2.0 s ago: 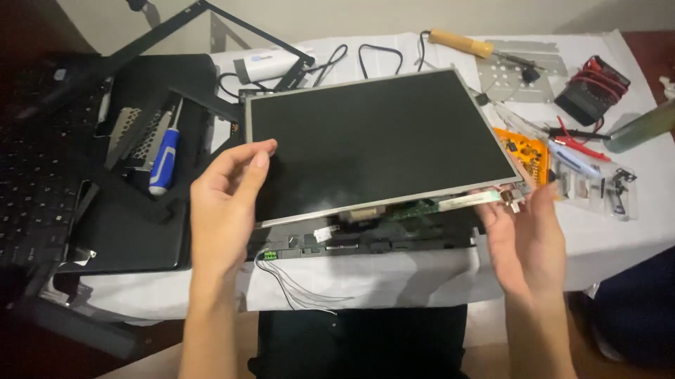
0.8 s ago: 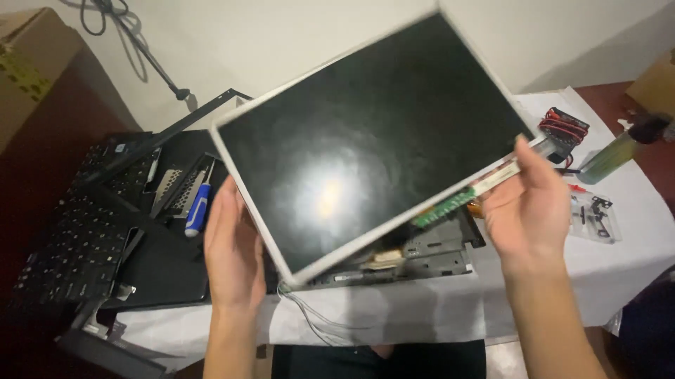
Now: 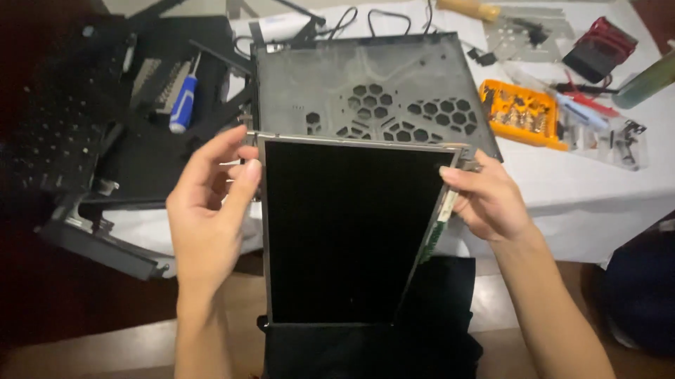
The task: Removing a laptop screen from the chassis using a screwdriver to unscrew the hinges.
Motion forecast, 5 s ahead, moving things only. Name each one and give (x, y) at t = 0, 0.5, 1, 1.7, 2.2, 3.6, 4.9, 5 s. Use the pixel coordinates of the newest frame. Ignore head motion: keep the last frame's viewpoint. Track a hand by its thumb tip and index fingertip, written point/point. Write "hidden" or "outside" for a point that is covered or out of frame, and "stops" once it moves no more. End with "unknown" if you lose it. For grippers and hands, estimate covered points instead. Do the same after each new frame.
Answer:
laptop LCD screen panel: (348, 230) (344, 237) (342, 245) stops
blue and grey screwdriver: (185, 99) (185, 99) (185, 99) (187, 92) (155, 104) (433, 43) (437, 47) (438, 51)
thin metal hinge bracket: (361, 143) (345, 159) (345, 168) (339, 162) (305, 165) stops
left hand: (254, 167)/(243, 134) (256, 179)/(253, 154) (235, 127)/(237, 111) (184, 120)/(176, 101) (120, 96)/(110, 74) (439, 94)/(445, 86) (437, 131)/(420, 141) (435, 135)/(421, 143)
right hand: (446, 175)/(444, 160) (428, 175)/(422, 164) (428, 186)/(427, 177) (426, 158)/(419, 152) (452, 132)/(432, 131) (413, 142)/(407, 140) (428, 83)/(420, 75) (432, 81)/(414, 74)

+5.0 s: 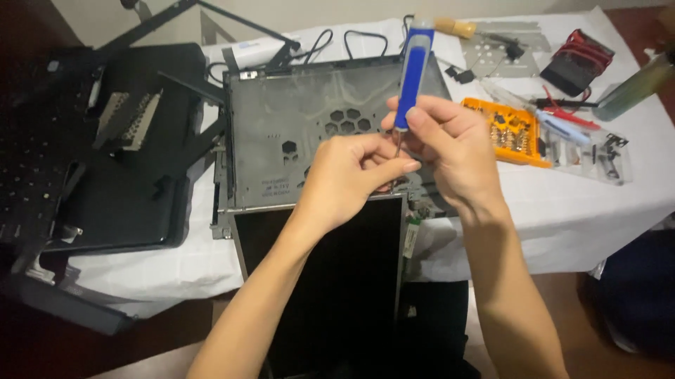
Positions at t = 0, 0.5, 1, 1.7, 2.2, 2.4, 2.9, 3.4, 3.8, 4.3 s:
blue and grey screwdriver: (412, 82) (408, 74) (409, 71) (389, 73) (389, 72) (393, 69) (385, 62) (384, 63) (359, 38) (212, 76)
left hand: (415, 166)/(401, 175) (401, 169)/(398, 158) (412, 162)/(409, 151) (404, 161)/(391, 150) (398, 149)/(397, 142) (399, 148)/(399, 139) (393, 136)/(396, 126) (389, 136)/(393, 129) (368, 125)/(375, 114) (247, 150)/(256, 143)
right hand: (408, 113)/(390, 104) (404, 110)/(391, 99) (409, 100)/(387, 97) (396, 105)/(376, 102) (386, 175)/(374, 154) (386, 191)/(379, 164) (388, 188)/(382, 153) (414, 162)/(408, 123) (478, 117)/(473, 93) (346, 145)/(332, 139)

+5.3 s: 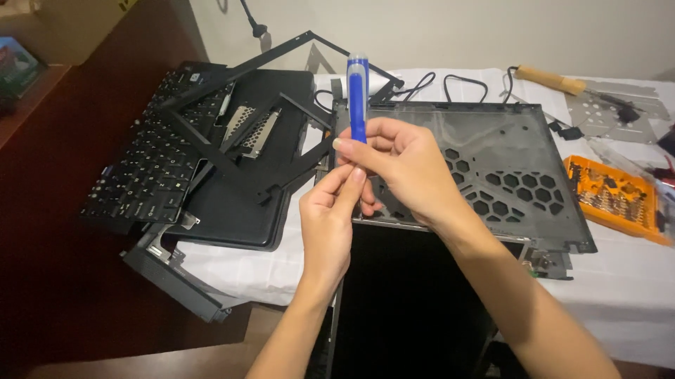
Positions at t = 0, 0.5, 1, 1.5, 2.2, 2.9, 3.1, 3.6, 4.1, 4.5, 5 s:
blue and grey screwdriver: (358, 107) (368, 104) (372, 108) (372, 109) (365, 109) (364, 111) (363, 111) (374, 112) (371, 112) (354, 114) (317, 108)
left hand: (360, 171)/(374, 169) (367, 172)/(377, 186) (366, 181)/(377, 178) (369, 182)/(374, 183) (368, 195)/(368, 184) (381, 194)/(359, 195) (372, 188)/(377, 187) (375, 189)/(374, 199) (377, 193)/(369, 195) (375, 193)/(357, 198) (358, 180)/(340, 188)
right hand: (339, 144)/(339, 141) (352, 139)/(347, 147) (360, 145)/(351, 131) (359, 148)/(369, 156) (361, 148)/(351, 145) (365, 144)/(352, 141) (365, 144)/(354, 143) (360, 150)/(343, 137) (356, 228)/(348, 211) (354, 227)/(346, 208) (355, 225)/(338, 193)

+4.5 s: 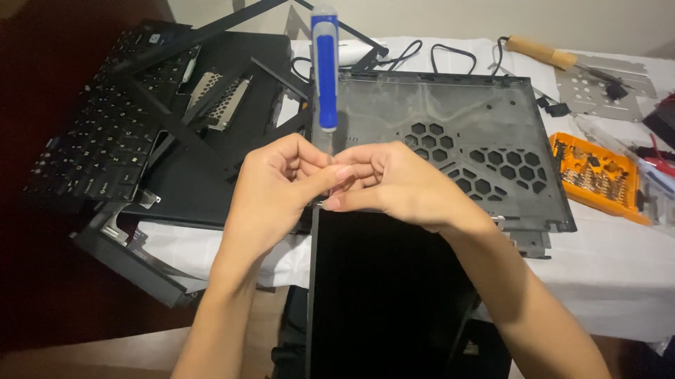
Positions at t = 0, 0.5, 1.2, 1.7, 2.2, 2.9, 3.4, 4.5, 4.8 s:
blue and grey screwdriver: (326, 80) (283, 71) (264, 93) (278, 111) (274, 118) (269, 130) (266, 133) (253, 138) (249, 142)
thin metal hinge bracket: (393, 210) (389, 211) (391, 206) (387, 203) (388, 202) (396, 205) (395, 204) (398, 209) (409, 209)
left hand: (350, 170)/(329, 175) (331, 156)/(311, 164) (275, 160)/(287, 157) (320, 171)/(303, 180) (320, 171)/(303, 185) (318, 170)/(296, 196) (321, 172)/(297, 198) (314, 175)/(289, 201) (317, 173)/(295, 189)
right hand: (326, 208)/(319, 187) (328, 206)/(311, 171) (329, 192)/(318, 162) (333, 186)/(327, 159) (335, 182)/(330, 164) (336, 183)/(333, 169) (335, 181)/(328, 168) (534, 136)/(527, 126) (590, 148)/(577, 146)

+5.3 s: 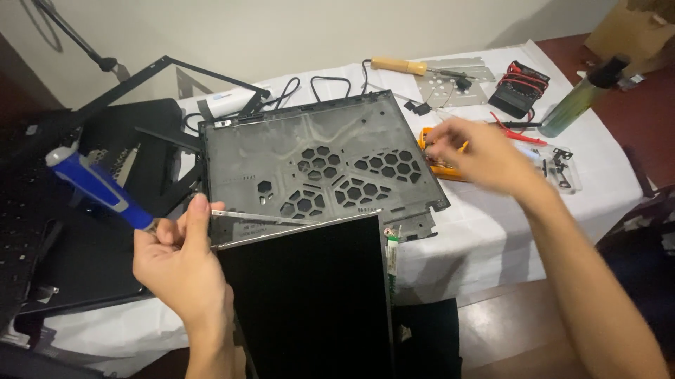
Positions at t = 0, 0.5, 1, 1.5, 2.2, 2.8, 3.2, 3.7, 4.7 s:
blue and grey screwdriver: (105, 193) (100, 188) (124, 184) (146, 181) (116, 188) (124, 214) (126, 201) (145, 217) (126, 216)
thin metal hinge bracket: (297, 222) (299, 221) (308, 214) (325, 184) (330, 212) (337, 221) (340, 216) (348, 212) (340, 204)
left hand: (199, 201)/(175, 234) (196, 194)/(175, 235) (210, 202)/(182, 238) (216, 210)/(180, 251) (211, 224)/(161, 254) (218, 246)/(172, 280) (220, 239)/(168, 276) (231, 243)/(186, 283) (220, 246)/(174, 282)
right hand: (433, 150)/(427, 147) (399, 253)/(391, 234) (412, 219)/(398, 209) (436, 191)/(427, 159) (419, 218)/(415, 189) (427, 210)/(422, 197) (434, 204)/(414, 194) (445, 198)/(424, 193) (425, 185)/(410, 183)

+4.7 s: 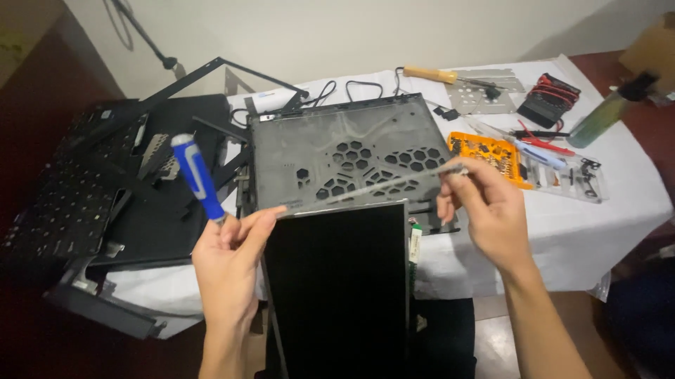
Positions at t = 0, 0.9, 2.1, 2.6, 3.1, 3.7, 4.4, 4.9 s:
laptop LCD screen panel: (340, 293) (340, 293) (354, 289) (399, 254) (344, 254) (328, 290) (344, 248) (344, 248)
blue and grey screwdriver: (198, 181) (35, 203) (85, 185) (155, 219) (231, 142) (341, 175) (372, 91) (368, 95)
thin metal hinge bracket: (374, 188) (182, 142) (188, 169) stops
left hand: (269, 216)/(231, 241) (145, 222)/(91, 246) (155, 217)/(128, 247) (206, 252)/(183, 306) (266, 202)/(213, 226) (332, 218)/(283, 219) (370, 142)/(385, 157) (387, 156)/(397, 140)
right hand: (453, 176)/(439, 174) (342, 182)/(325, 174) (368, 219)/(360, 214) (511, 223)/(502, 221) (457, 315)/(442, 300) (429, 207)/(412, 193) (363, 128)/(354, 121) (372, 131)/(362, 126)

